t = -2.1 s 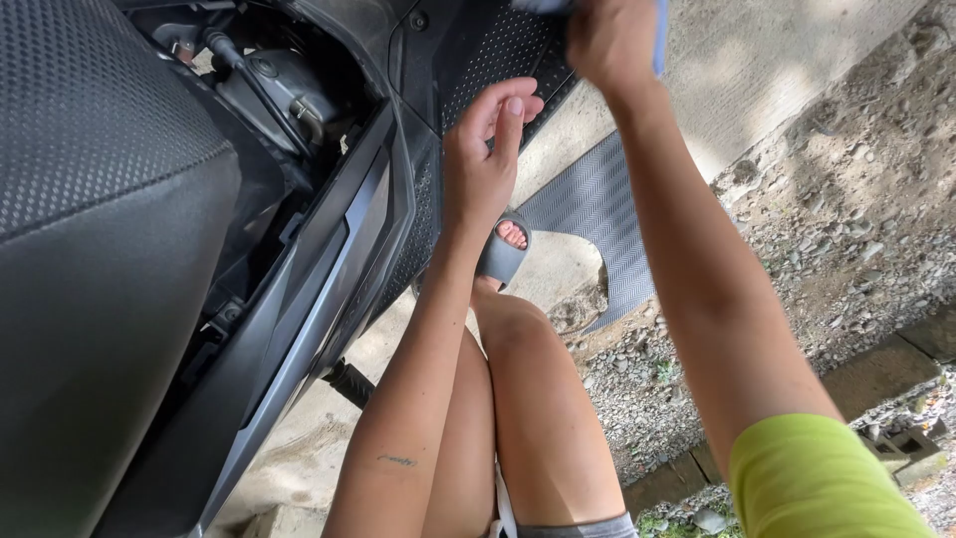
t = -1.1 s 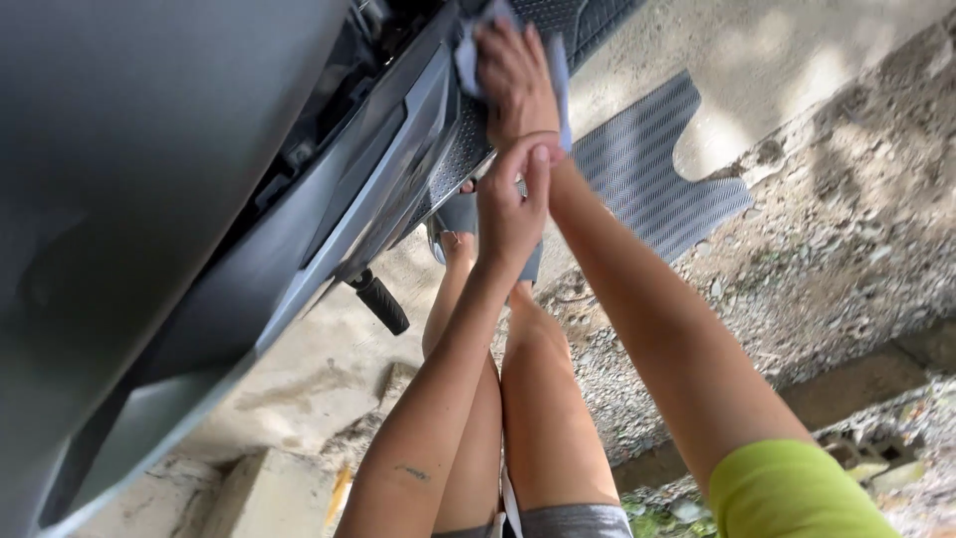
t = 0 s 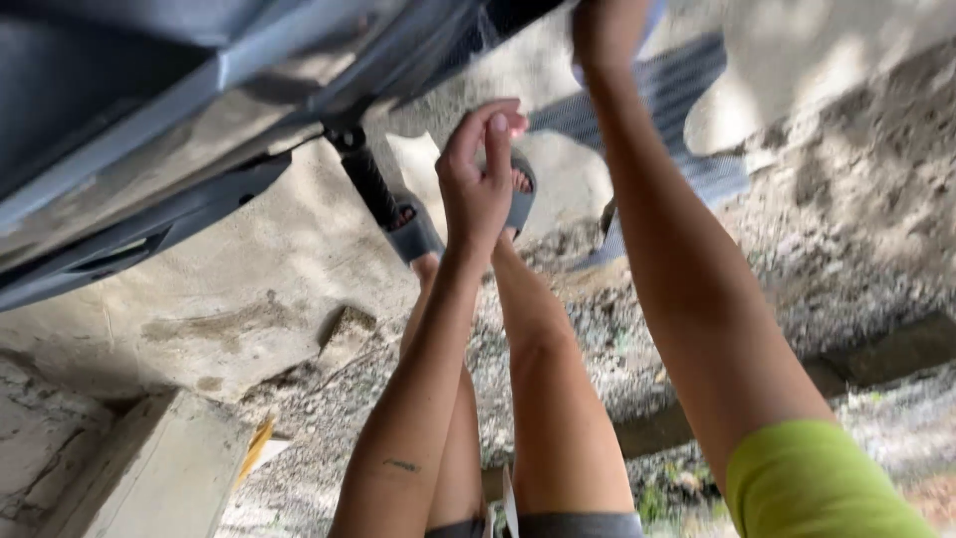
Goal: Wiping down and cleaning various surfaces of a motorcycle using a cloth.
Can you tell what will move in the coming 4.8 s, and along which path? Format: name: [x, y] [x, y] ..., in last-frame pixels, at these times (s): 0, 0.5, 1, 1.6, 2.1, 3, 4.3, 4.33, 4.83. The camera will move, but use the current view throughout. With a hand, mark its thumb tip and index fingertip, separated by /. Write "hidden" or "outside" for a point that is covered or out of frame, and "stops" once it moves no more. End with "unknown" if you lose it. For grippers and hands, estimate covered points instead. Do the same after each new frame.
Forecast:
blue-gray cloth: [645, 22] [502, 98] [452, 115] [389, 131] [476, 116] [365, 155] [382, 123] [357, 119] [298, 191]
left hand: [500, 122]/[516, 107] [459, 173]/[472, 156] [379, 192]/[392, 176] [317, 202]/[328, 184] [330, 222]/[342, 206] [329, 239]/[340, 223] [165, 271]/[188, 252] [165, 271]/[187, 252] [188, 253]/[207, 236]
right hand: outside [524, 54]/[519, 37] [469, 100]/[472, 57] [375, 183]/[355, 176] [480, 107]/[459, 60] [371, 178]/[339, 151] [400, 136]/[419, 94] [379, 123]/[400, 79] [309, 210]/[308, 174]

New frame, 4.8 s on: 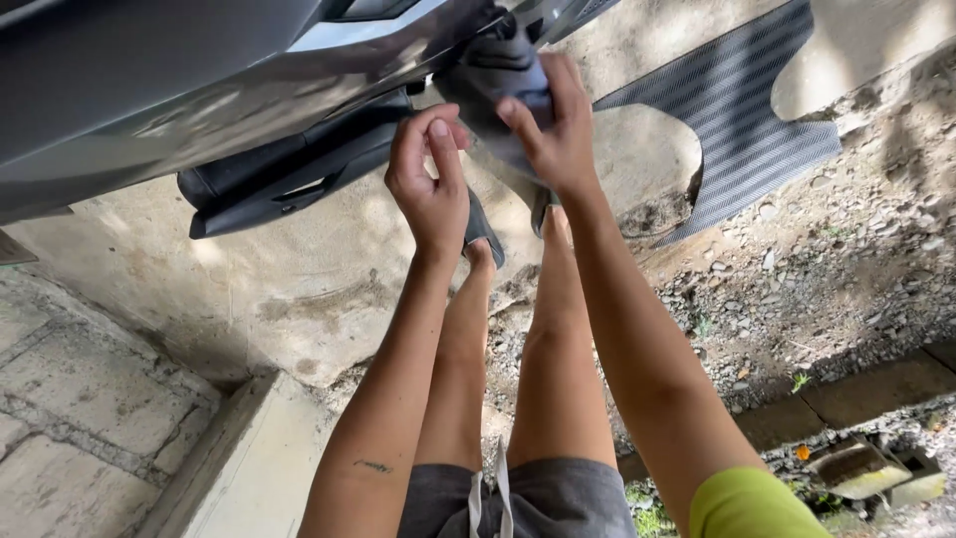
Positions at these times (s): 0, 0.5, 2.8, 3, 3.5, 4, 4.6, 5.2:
blue-gray cloth: [500, 87] [530, 53] hidden outside outside outside outside outside
left hand: [439, 117]/[452, 105] [482, 81]/[493, 71] [609, 18]/[621, 11] [609, 17]/[622, 11] outside [592, 8]/[603, 2] [581, 33]/[594, 24] [559, 37]/[573, 23]
right hand: [506, 105]/[511, 70] outside unknown

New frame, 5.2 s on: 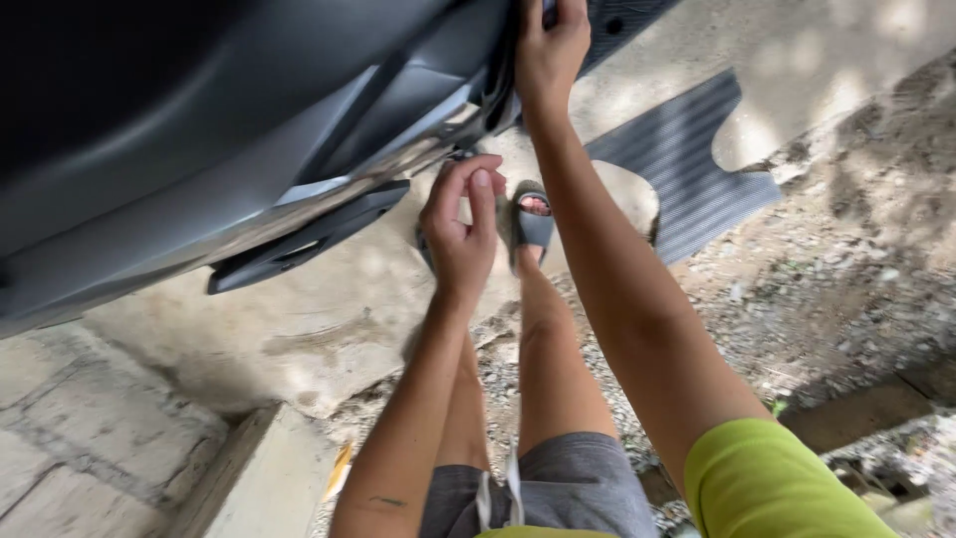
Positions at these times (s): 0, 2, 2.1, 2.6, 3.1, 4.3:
blue-gray cloth: [515, 60] hidden [448, 161] [446, 148] [441, 154] hidden
left hand: [487, 174]/[498, 162] [347, 247]/[363, 237] [350, 252]/[364, 241] [311, 276]/[324, 260] [304, 272]/[319, 256] [219, 303]/[235, 290]

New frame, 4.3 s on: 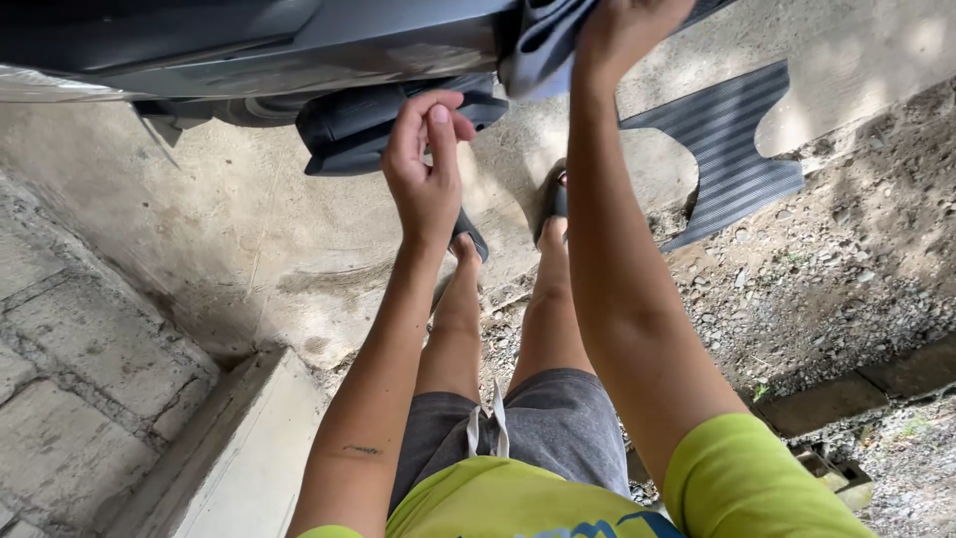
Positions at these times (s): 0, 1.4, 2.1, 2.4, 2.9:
blue-gray cloth: hidden [467, 23] outside [549, 1] outside
left hand: [444, 110]/[460, 101] [350, 106]/[361, 93] [370, 122]/[381, 112] [444, 115]/[456, 108] [560, 37]/[571, 31]

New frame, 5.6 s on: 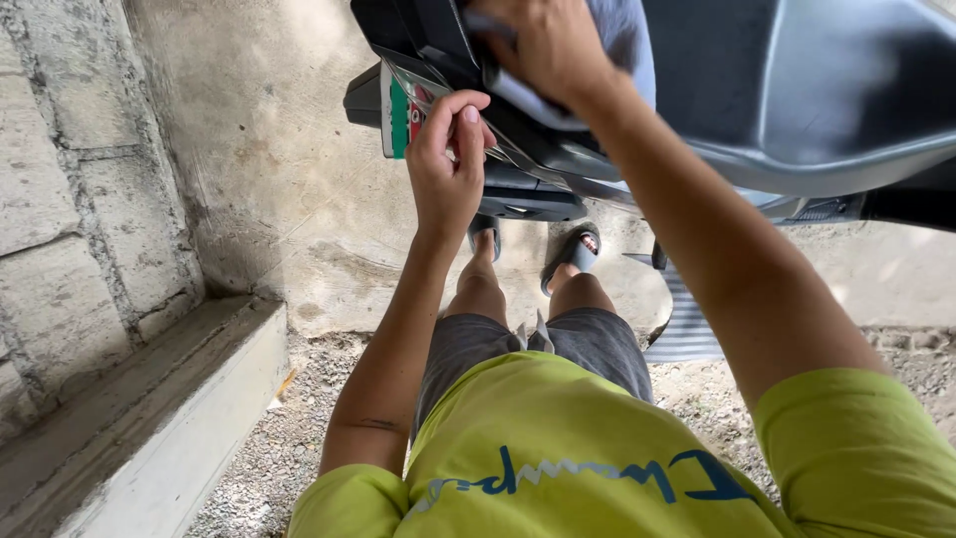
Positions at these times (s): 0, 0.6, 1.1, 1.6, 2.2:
blue-gray cloth: [597, 52] [616, 92] [771, 132] [685, 180] [554, 178]
left hand: [476, 108]/[487, 100] [451, 117]/[465, 107] [499, 193]/[511, 184] [535, 212]/[547, 208] [524, 233]/[532, 232]
right hand: [490, 16]/[514, 11] [522, 86]/[509, 66] [743, 98]/[745, 74] [601, 185]/[581, 175] [518, 194]/[500, 185]

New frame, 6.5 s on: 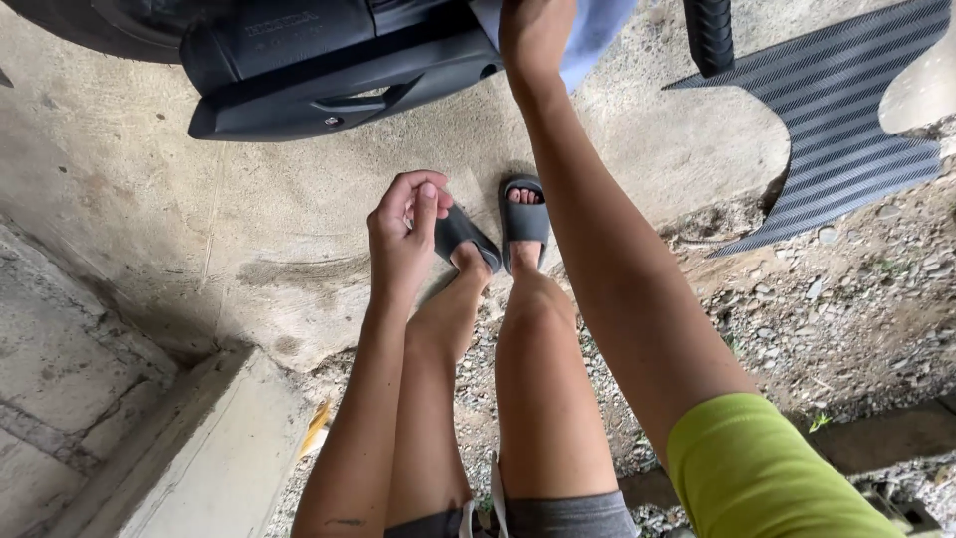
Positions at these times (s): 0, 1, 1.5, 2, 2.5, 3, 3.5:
blue-gray cloth: [575, 30] [467, 6] [637, 50] [723, 29] outside [887, 172] [783, 213]
left hand: [432, 180]/[444, 177] [411, 195]/[422, 192] [513, 144]/[528, 141] [600, 136]/[609, 138] [755, 69]/[755, 75] outside [790, 105]/[780, 100]
right hand: outside/[519, 8] [504, 5]/outside [692, 20]/[680, 2] outside outside [896, 175]/[884, 146] [808, 218]/[815, 213]

